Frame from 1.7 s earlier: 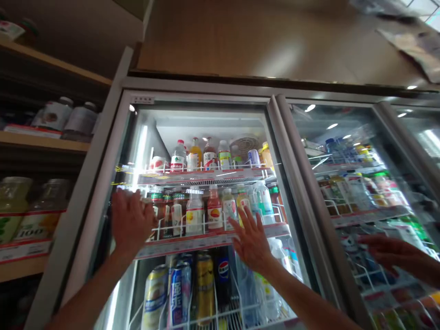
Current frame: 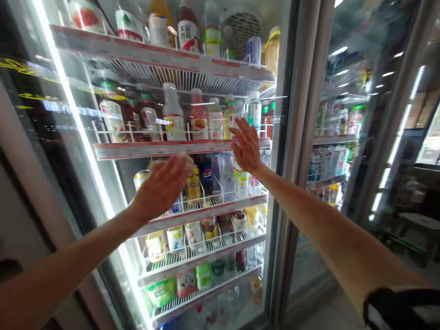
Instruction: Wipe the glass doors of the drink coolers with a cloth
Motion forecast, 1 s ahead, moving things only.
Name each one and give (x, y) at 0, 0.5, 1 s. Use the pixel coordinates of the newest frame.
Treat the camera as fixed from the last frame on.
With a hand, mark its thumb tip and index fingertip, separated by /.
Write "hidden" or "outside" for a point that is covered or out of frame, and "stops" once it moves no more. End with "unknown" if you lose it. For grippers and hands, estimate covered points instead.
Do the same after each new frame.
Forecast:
small white cloth: (185, 165) (189, 220) (190, 211)
left hand: (174, 183)/(186, 169) (173, 221)/(190, 211) (176, 220)/(191, 211)
right hand: (234, 145)/(228, 130) (230, 161)/(226, 139) (235, 183)/(229, 162)

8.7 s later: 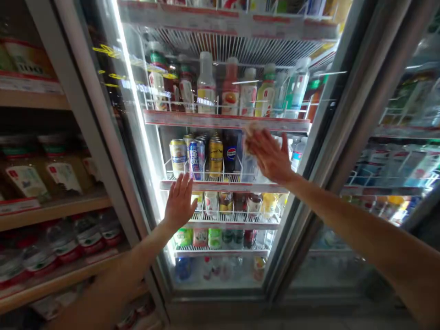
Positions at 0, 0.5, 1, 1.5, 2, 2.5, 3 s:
small white cloth: (252, 137) (244, 167) (208, 176) (179, 150) (173, 119) (168, 61) (272, 72)
left hand: (197, 198)/(194, 179) (210, 219)/(210, 200) (197, 192)/(195, 174) (192, 163)/(182, 141) (203, 145)/(188, 120) (198, 99)/(190, 68) (252, 90)/(261, 65)
right hand: (255, 169)/(245, 155) (252, 192)/(239, 183) (225, 185)/(208, 176) (193, 166)/(177, 155) (197, 155)/(182, 133) (262, 118)/(258, 103) (283, 108)/(284, 86)

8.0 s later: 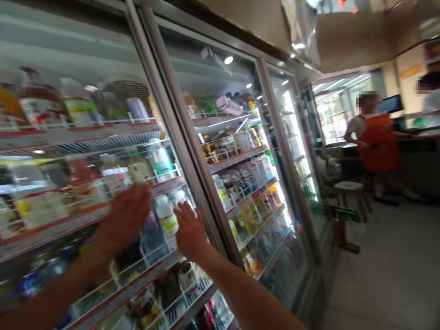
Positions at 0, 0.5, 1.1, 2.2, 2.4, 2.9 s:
small white cloth: hidden hidden (132, 177) (97, 193) (97, 186) (115, 190)
right hand: (176, 231)/(172, 211) (178, 215)/(172, 198) (140, 204)/(135, 183) (114, 201)/(93, 186) (114, 201)/(99, 185) (119, 207)/(105, 193)

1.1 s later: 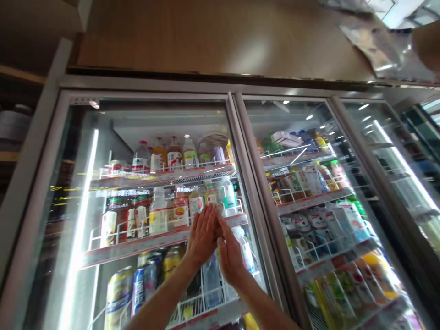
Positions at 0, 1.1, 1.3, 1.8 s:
small white cloth: (218, 211) (194, 219) (195, 213) (204, 219)
left hand: (218, 231)/(214, 211) (143, 259)/(129, 240) stops
right hand: (223, 239)/(221, 218) (202, 227)/(193, 212) (202, 228)/(197, 212) (204, 234)/(198, 219)

